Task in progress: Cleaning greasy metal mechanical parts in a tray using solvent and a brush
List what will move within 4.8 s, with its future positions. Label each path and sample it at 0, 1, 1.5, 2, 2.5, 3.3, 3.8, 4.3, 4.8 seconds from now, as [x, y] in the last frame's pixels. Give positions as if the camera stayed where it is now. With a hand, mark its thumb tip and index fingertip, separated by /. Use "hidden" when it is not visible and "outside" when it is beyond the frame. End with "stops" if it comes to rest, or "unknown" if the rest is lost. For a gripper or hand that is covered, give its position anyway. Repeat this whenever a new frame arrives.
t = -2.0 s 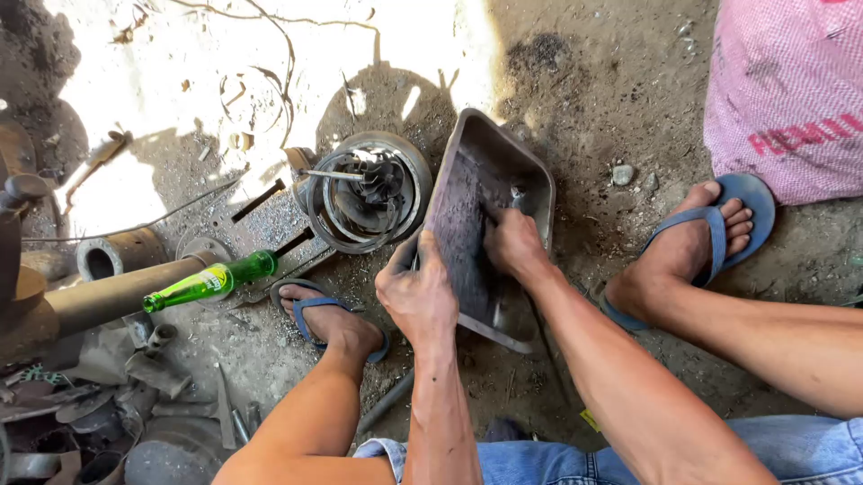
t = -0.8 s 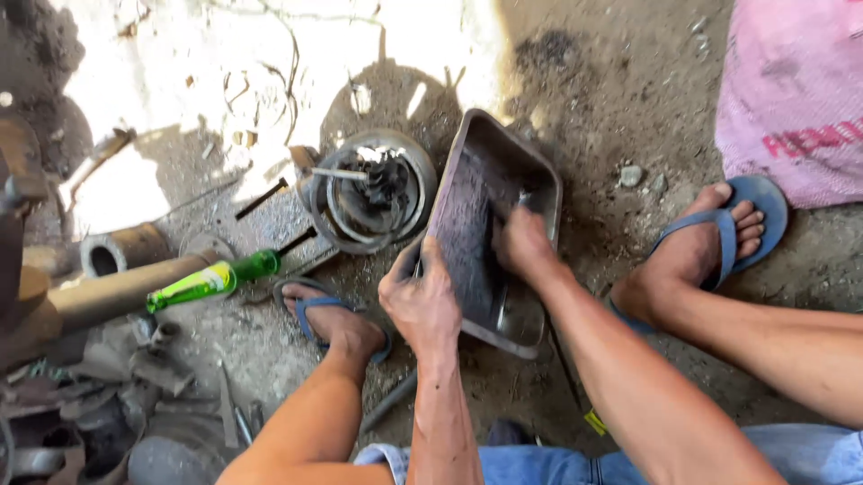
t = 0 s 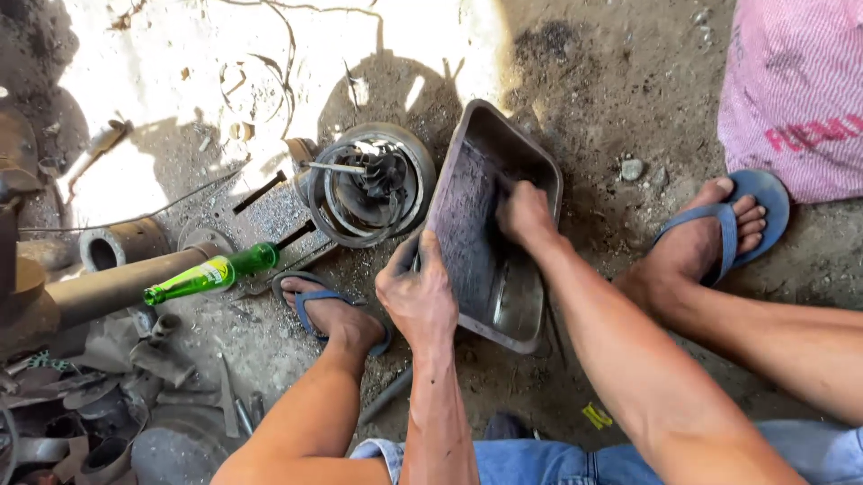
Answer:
rectangular metal tray: [492, 225] [495, 219] [492, 225] [492, 226] [500, 225] [509, 230] stops
left hand: [428, 234]/[428, 230] [428, 233]/[429, 228] [430, 236]/[429, 232] [431, 241]/[429, 236] [441, 240]/[441, 233] [454, 242]/[455, 234] stops
right hand: [501, 203]/[497, 198] [495, 204]/[493, 192] [493, 196]/[493, 179] [490, 190]/[490, 176] [486, 188]/[485, 170] [503, 178]/[509, 170] [515, 189]/[514, 180] [509, 204]/[507, 183] [506, 206]/[504, 188]

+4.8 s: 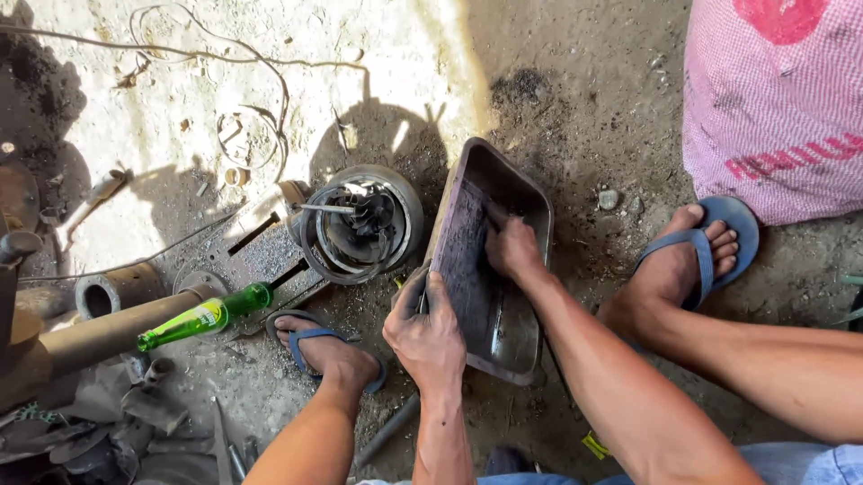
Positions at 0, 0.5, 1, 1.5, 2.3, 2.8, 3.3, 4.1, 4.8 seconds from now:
long thin dark scrubbing tool: [494, 221] [484, 254] [490, 244] [489, 240] [484, 246] [481, 240] [479, 241] [481, 264] [490, 257]
right hand: [491, 234]/[489, 217] [478, 275]/[471, 250] [489, 253]/[483, 241] [490, 252]/[483, 237] [486, 262]/[476, 243] [477, 254]/[472, 231] [478, 258]/[472, 241] [471, 276]/[467, 251] [482, 261]/[486, 250]

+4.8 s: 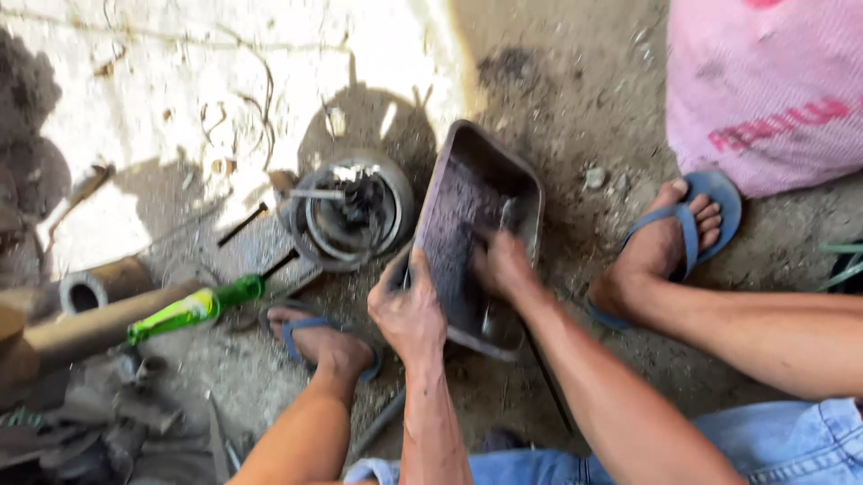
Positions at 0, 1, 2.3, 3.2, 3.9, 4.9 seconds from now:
long thin dark scrubbing tool: [481, 242] [482, 226] [475, 224] [478, 223] [468, 228] [490, 270]
right hand: [474, 247]/[477, 236] [478, 232]/[472, 222] [469, 228]/[466, 219] [476, 228]/[482, 220] [462, 232]/[470, 237] [481, 277]/[480, 267]

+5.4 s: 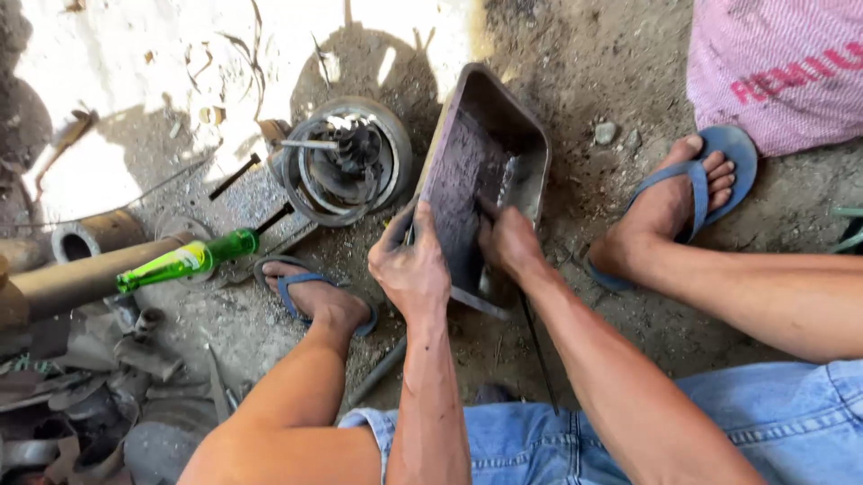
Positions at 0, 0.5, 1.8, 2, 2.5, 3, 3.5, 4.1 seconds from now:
long thin dark scrubbing tool: [487, 217] [486, 220] [486, 204] [486, 216] [482, 225] [490, 200] [491, 184] [500, 176]
right hand: [480, 223]/[477, 209] [477, 230]/[480, 225] [485, 209]/[480, 191] [477, 220]/[474, 198] [474, 231]/[472, 214] [484, 214]/[482, 193] [488, 186]/[486, 177] [495, 184]/[498, 184]

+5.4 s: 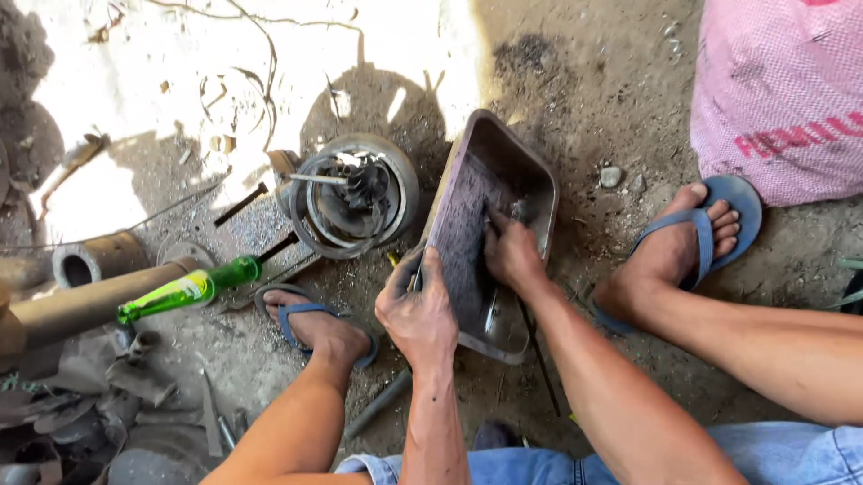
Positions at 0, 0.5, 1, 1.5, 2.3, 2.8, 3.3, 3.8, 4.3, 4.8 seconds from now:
long thin dark scrubbing tool: [494, 229] [494, 215] [503, 209] [507, 208] [511, 210] [496, 237] [492, 236] [491, 233] [495, 233] [489, 228]
right hand: [487, 226]/[487, 213] [488, 217]/[490, 200] [501, 214]/[502, 205] [502, 207]/[507, 199] [505, 214]/[510, 206] [492, 244]/[490, 222] [488, 244]/[483, 224] [487, 245]/[485, 222] [489, 246]/[485, 226] [482, 247]/[478, 223]

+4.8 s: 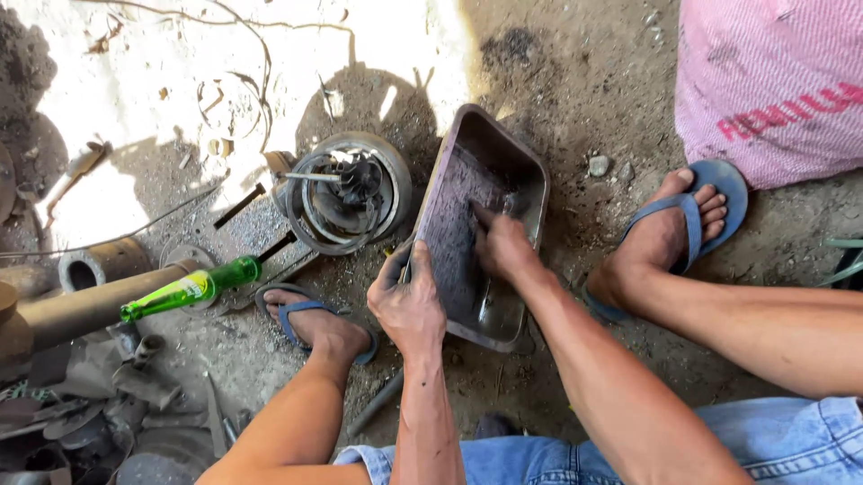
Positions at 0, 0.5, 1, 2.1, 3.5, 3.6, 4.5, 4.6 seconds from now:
long thin dark scrubbing tool: [483, 225] [490, 214] [486, 228] [478, 230] [493, 266] [496, 276] [502, 253] [499, 250]
left hand: [420, 247]/[417, 247] [422, 246]/[418, 245] [417, 246]/[415, 244] [418, 243]/[416, 245] [435, 242]/[429, 239] stops
right hand: [477, 244]/[472, 221] [484, 221]/[488, 209] [484, 234]/[480, 220] [465, 235]/[471, 229] [486, 267]/[483, 259] [490, 278]/[489, 270] [502, 265]/[506, 264] [505, 259]/[510, 256]

